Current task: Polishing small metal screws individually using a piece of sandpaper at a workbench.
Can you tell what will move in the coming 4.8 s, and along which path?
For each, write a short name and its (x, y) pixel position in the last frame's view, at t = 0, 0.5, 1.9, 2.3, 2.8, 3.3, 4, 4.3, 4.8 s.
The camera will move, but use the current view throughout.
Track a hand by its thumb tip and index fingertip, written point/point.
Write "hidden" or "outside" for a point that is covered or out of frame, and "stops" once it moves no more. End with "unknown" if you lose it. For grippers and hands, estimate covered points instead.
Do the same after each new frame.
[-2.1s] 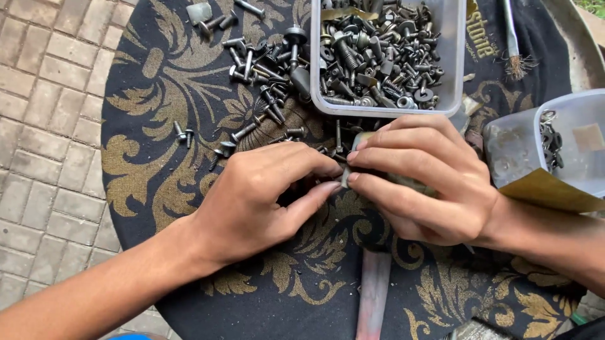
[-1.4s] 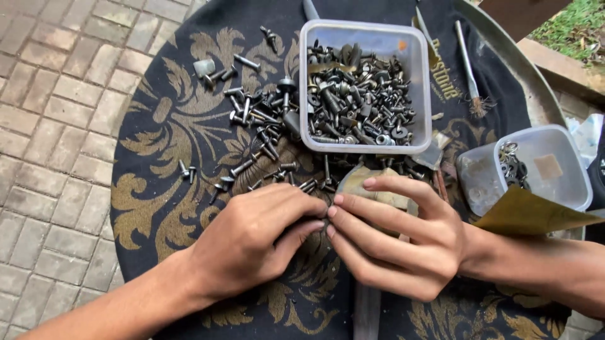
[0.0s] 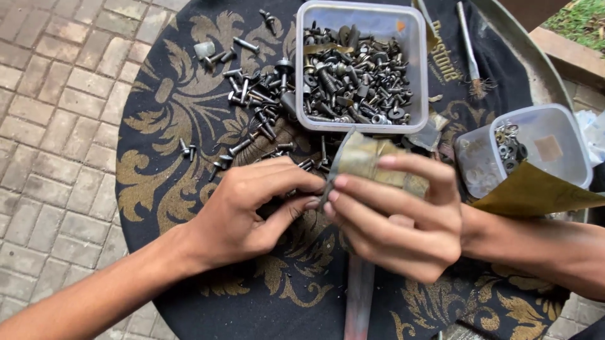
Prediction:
small silver screw: (322, 197) (324, 202) (322, 207) (322, 199) (327, 211) (330, 219) (331, 216) (331, 218) (342, 228)
small folded sandpaper piece: (371, 165) (373, 172) (373, 155) (372, 165) (371, 173) (373, 173) (377, 171) (356, 192) (340, 205)
left hand: (312, 197)/(322, 188) (314, 200)/(326, 192) (318, 209)/(319, 202) (321, 202)/(317, 194) (324, 216)/(322, 203) (327, 224)/(325, 209) (325, 216)/(327, 204) (327, 218)/(331, 208) (328, 222)/(335, 221)
right hand: (341, 218)/(326, 213) (331, 217)/(327, 226) (364, 207)/(340, 195) (362, 203)/(352, 202) (350, 226)/(335, 233) (345, 226)/(334, 233) (352, 228)/(336, 224) (365, 211)/(353, 202) (331, 259)/(345, 211)

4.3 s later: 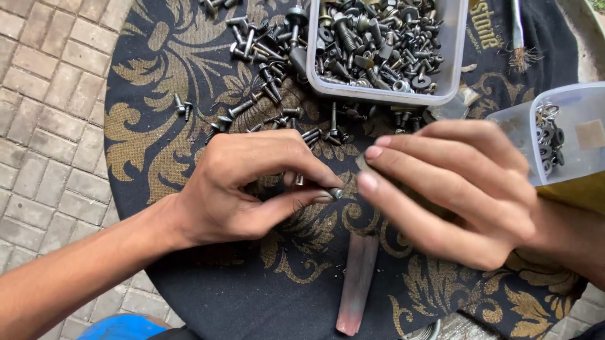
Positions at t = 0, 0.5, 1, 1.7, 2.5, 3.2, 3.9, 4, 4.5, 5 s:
small silver screw: (336, 194) (346, 205) (336, 188) (341, 202) (342, 201) (343, 199) (349, 198) (350, 198) (354, 197) (349, 206)
small folded sandpaper piece: (367, 165) (347, 180) (370, 186) (366, 148) (359, 155) (358, 146) (367, 154) (366, 155) (365, 147) (362, 147)
left hand: (331, 193)/(336, 182) (332, 197)/(339, 197) (310, 173)/(337, 179) (333, 199)/(333, 197) (333, 226)/(331, 209) (331, 201)/(336, 190) (359, 240)/(350, 221) (361, 242)/(352, 221) (339, 204)/(346, 188) (334, 213)/(342, 198)
right hand: (376, 188)/(363, 177) (331, 238)/(351, 187) (364, 163)/(354, 158) (330, 222)/(360, 196) (351, 221)/(388, 227) (352, 198)/(352, 182) (358, 235)/(389, 226) (357, 240)/(383, 229) (355, 202)/(367, 195) (360, 206)/(359, 201)

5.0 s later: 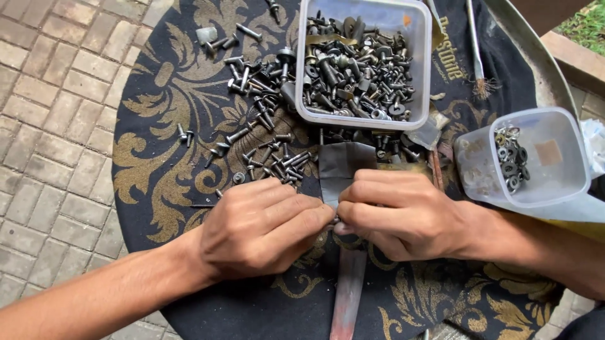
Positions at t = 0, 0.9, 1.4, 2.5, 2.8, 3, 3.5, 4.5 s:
small silver screw: (335, 219) (326, 204) (327, 201) (328, 213) (325, 212) (325, 210) (325, 210) (324, 205)
left hand: (321, 225)/(329, 212) (322, 208)/(323, 199) (322, 207)/(321, 197) (324, 216)/(325, 207) (322, 217)/(321, 206) (322, 216)/(324, 202) (320, 207)/(318, 205) (327, 215)/(320, 196)
right hand: (344, 219)/(344, 215) (343, 213)/(336, 191) (339, 208)/(337, 189) (341, 221)/(335, 207) (337, 220)/(336, 210) (336, 220)/(335, 207) (336, 219)/(333, 207) (335, 214)/(337, 205)

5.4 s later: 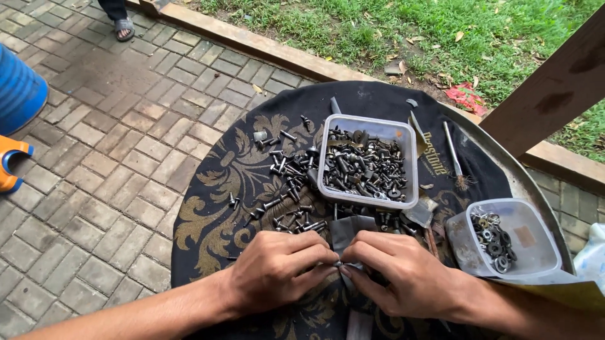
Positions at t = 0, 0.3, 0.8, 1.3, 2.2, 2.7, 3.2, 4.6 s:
small silver screw: (337, 264) (340, 264) (338, 264) (342, 261) (341, 262) (339, 260) (337, 253) (326, 256)
small folded sandpaper piece: (350, 233) (349, 233) (351, 233) (352, 233) (351, 235) (351, 235) (352, 240) (354, 248)
left hand: (337, 266)/(334, 260) (338, 266)/(338, 258) (334, 263)/(334, 259) (334, 264)/(335, 259) (331, 269)/(334, 260) (329, 262)/(335, 253) (330, 253)/(331, 248) (324, 257)/(321, 259)
right hand: (345, 269)/(345, 262) (345, 269)/(347, 262) (354, 269)/(343, 262) (358, 268)/(346, 259) (345, 270)/(345, 261) (344, 267)/(343, 256) (345, 261)/(344, 244) outside/(408, 293)

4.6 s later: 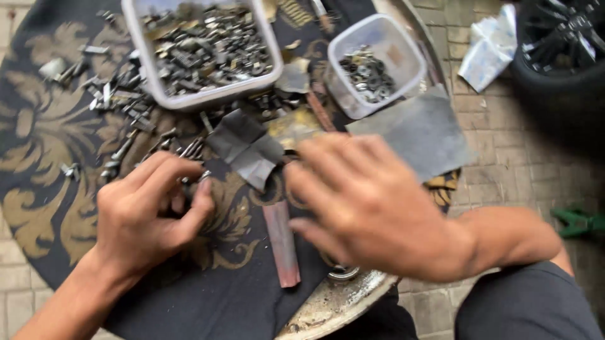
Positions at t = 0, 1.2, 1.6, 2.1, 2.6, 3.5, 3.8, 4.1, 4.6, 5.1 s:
small silver screw: (204, 176) (208, 170) (209, 169) (214, 175) hidden hidden hidden (231, 190) (206, 178) (201, 179)
small folded sandpaper piece: (245, 148) (245, 148) (245, 148) (245, 148) (235, 140) (240, 142) (240, 141) (240, 141) (243, 157) (246, 152)
large sandpaper sheet: (421, 132) (186, 37) (289, 0) (298, 27) stops
left hand: (204, 178)/(199, 183) (197, 177)/(188, 175) (199, 176)/(189, 173) (194, 179)/(190, 174) (198, 185)/(196, 184) (207, 199)/(207, 197) (207, 199)/(207, 209) (213, 199)/(207, 194) (191, 182)/(181, 186) (161, 155)/(157, 156)
right hand: (287, 224)/(286, 170) (214, 107)/(188, 77) (294, 33)/(303, 36) (207, 202)/(201, 162) (210, 175)/(212, 169) (221, 189)/(223, 185) (219, 187)/(230, 186) (220, 195)/(223, 183) (212, 184)/(210, 132) (230, 180)/(204, 118)

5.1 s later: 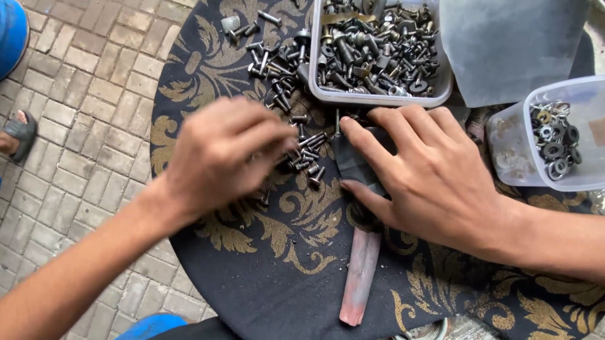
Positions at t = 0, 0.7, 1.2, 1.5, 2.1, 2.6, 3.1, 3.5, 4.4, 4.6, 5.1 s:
small folded sandpaper piece: (359, 161) (347, 176) (367, 178) (346, 175) (353, 193) (336, 167) (341, 175) (338, 174) (335, 184) stops
small round-head screw: hidden hidden (304, 146) (313, 180) (308, 196) (311, 206) (313, 207) (314, 214) stops
left hand: (292, 137)/(289, 137) (297, 137)/(284, 113) (307, 163)/(300, 146) (307, 191)/(319, 170) (308, 197)/(309, 191) (313, 204)/(308, 202) (312, 203)/(305, 204) (311, 207)/(308, 207) (306, 210)/(307, 209) stops
right hand: (340, 187)/(349, 119) (342, 178)/(338, 136) (352, 161)/(346, 153) (362, 157)/(338, 159) (348, 181)/(329, 176) (330, 213)/(317, 200) (315, 218)/(310, 221) (311, 251)/(312, 218) (314, 242)/(304, 232) (316, 236)/(306, 232) (311, 305)/(304, 228)

